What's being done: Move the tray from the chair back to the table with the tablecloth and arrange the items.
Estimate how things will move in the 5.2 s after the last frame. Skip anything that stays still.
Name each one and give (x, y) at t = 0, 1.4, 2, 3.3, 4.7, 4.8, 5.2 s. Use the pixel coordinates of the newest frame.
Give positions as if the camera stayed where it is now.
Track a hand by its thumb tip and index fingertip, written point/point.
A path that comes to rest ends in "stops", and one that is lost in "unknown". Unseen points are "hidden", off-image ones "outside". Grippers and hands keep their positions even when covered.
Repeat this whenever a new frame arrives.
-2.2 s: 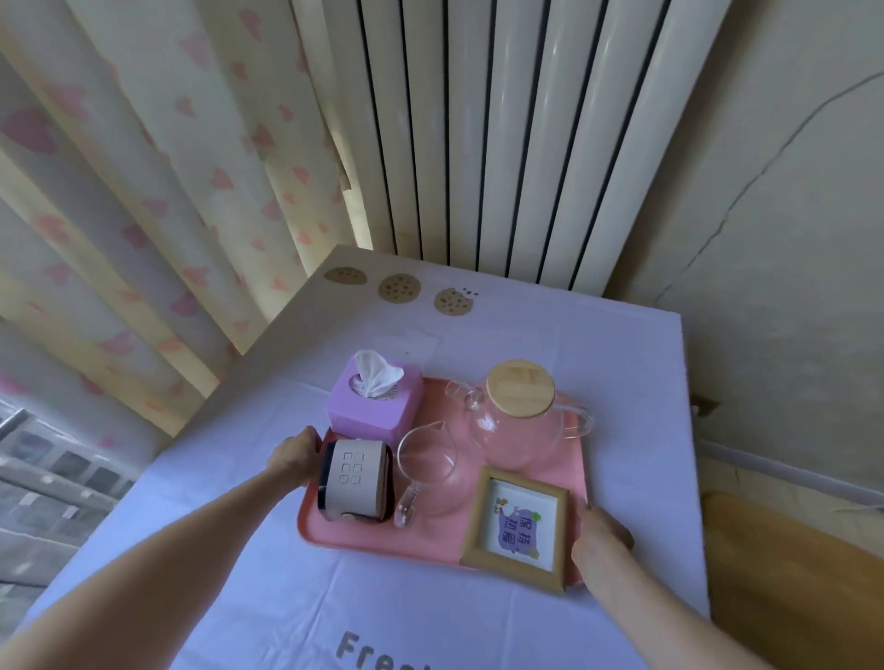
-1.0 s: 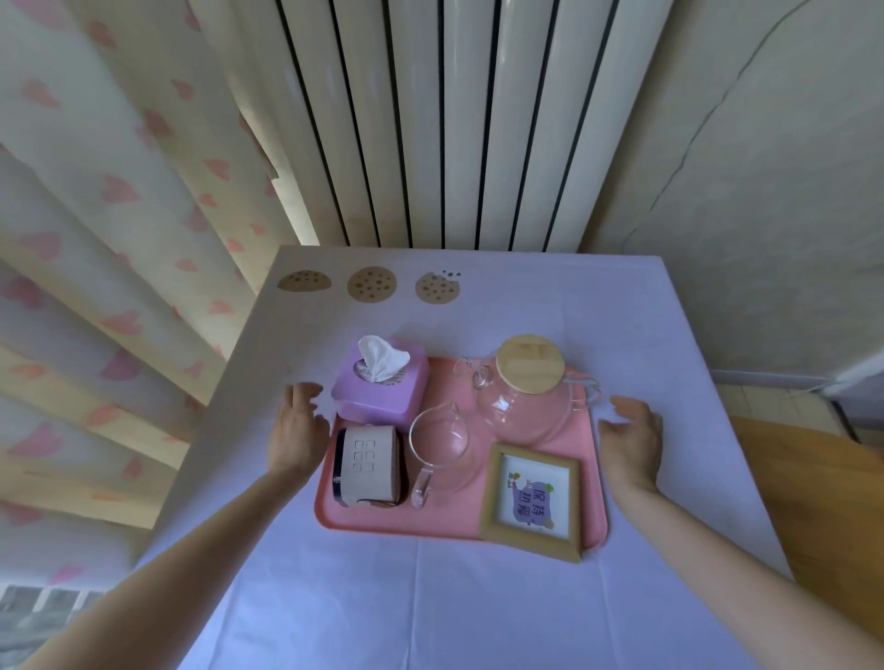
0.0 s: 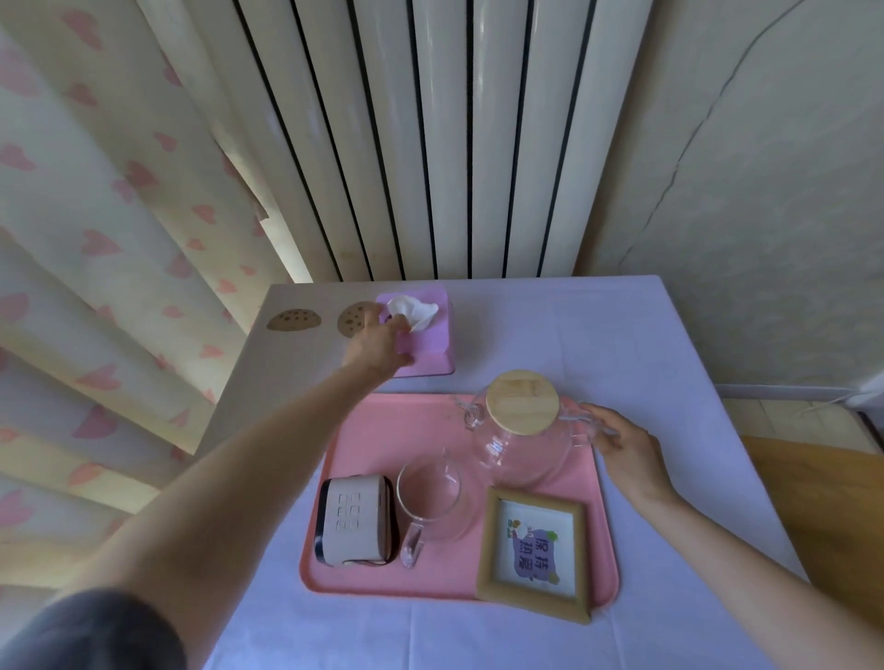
purple tissue box: (416, 333) (411, 346) (411, 346) (411, 346) (395, 328) (387, 328) (376, 331)
wooden picture frame: (535, 554) (535, 553) (623, 540) (535, 304) (532, 331) stops
left hand: (411, 359)/(404, 328) (522, 512)/(530, 477) (562, 504)/(576, 480) (493, 300)/(498, 288) (420, 347)/(366, 322) (410, 349)/(356, 323) (402, 359)/(338, 319)
right hand: (598, 435)/(581, 403) (554, 549)/(580, 567) (661, 528)/(590, 505) (567, 262)/(551, 275) (553, 302)/(550, 306) (552, 300)/(549, 306) (558, 287)/(571, 281)

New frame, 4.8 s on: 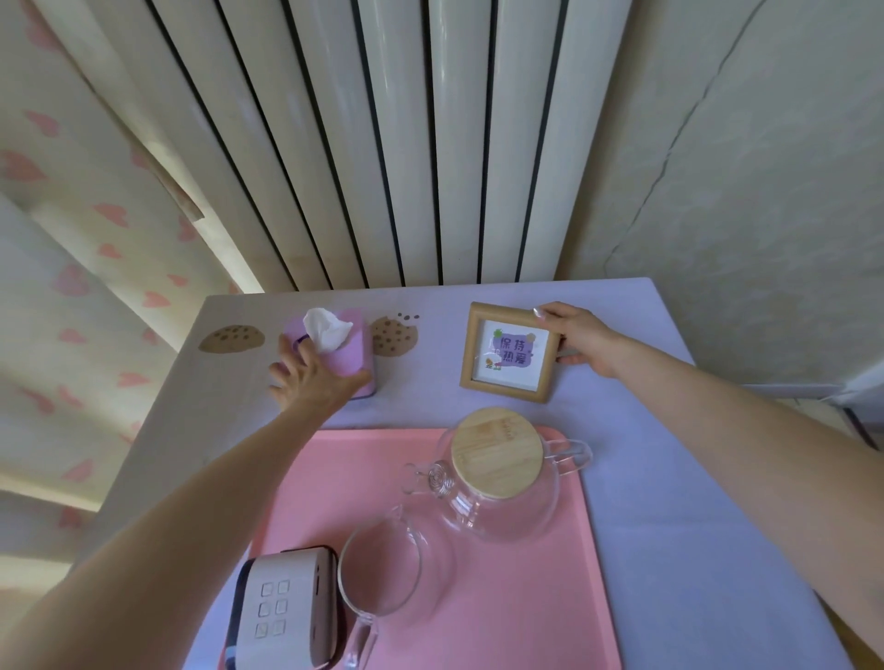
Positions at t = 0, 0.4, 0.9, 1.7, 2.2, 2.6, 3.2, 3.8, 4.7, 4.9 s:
purple tissue box: (333, 354) (314, 362) (237, 389) (237, 389) (237, 389) (237, 389) (237, 389) (237, 389) (299, 366) (303, 366)
white and black cube clock: (285, 611) (285, 611) (285, 611) (288, 490) (365, 421) (376, 383) (394, 361) (404, 366) (386, 354) (384, 353)
left hand: (366, 373)/(301, 344) (355, 389)/(274, 342) outside/(303, 534) (304, 440)/(291, 473) (319, 467)/(337, 394) (361, 447)/(327, 353) (371, 397)/(343, 310) (276, 456)/(253, 430) (285, 379)/(282, 351) (283, 380)/(282, 351)
right hand: (533, 314)/(530, 320) (539, 300)/(555, 290) (335, 455)/(326, 421) (272, 514)/(266, 395) (395, 442)/(362, 358) (424, 434)/(382, 331) (419, 402)/(408, 328) (423, 389)/(418, 331) (390, 366)/(384, 289) (390, 366)/(383, 284)

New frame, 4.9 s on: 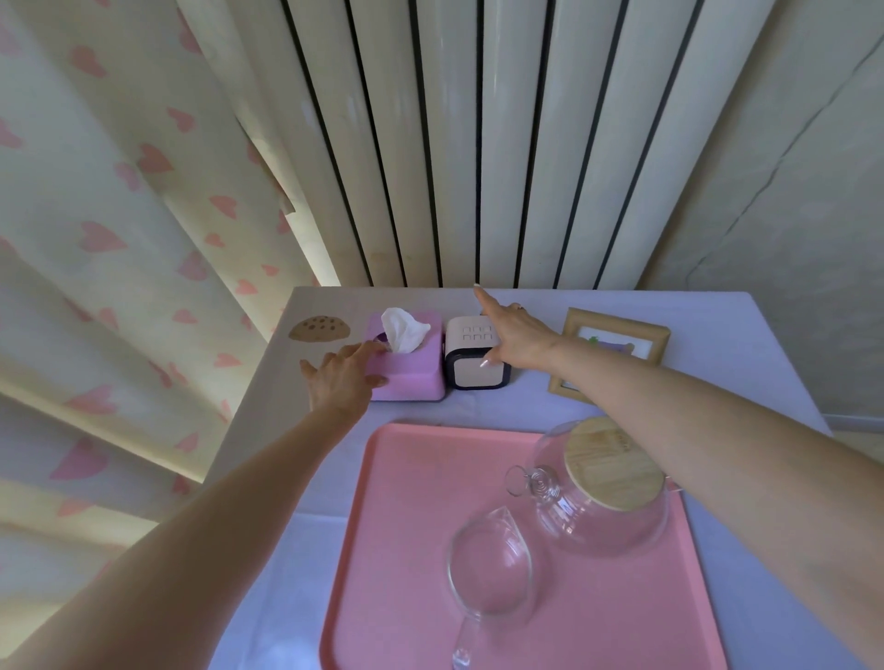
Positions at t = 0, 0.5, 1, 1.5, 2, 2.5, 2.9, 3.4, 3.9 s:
small glass pitcher: (492, 568) (492, 568) (492, 568) (498, 560) (439, 510) (443, 525) (442, 518) stops
glass teapot with bamboo lid: (606, 486) (606, 486) (606, 486) (600, 497) (612, 552) (606, 546) (602, 537) stops
left hand: (376, 372)/(376, 344) (369, 460)/(348, 455) (357, 475)/(347, 465) (538, 626)/(458, 505) (468, 531)/(405, 469) (465, 543)/(400, 481) (344, 624)/(333, 574) (307, 640)/(318, 622) (318, 636)/(313, 601)
right hand: (482, 366)/(479, 284) (654, 346)/(663, 316) (687, 378)/(673, 346) (668, 500)/(627, 457) (701, 547)/(644, 509) (700, 560)/(650, 497) (713, 631)/(726, 618) (720, 617)/(722, 612) (725, 643)/(729, 630)

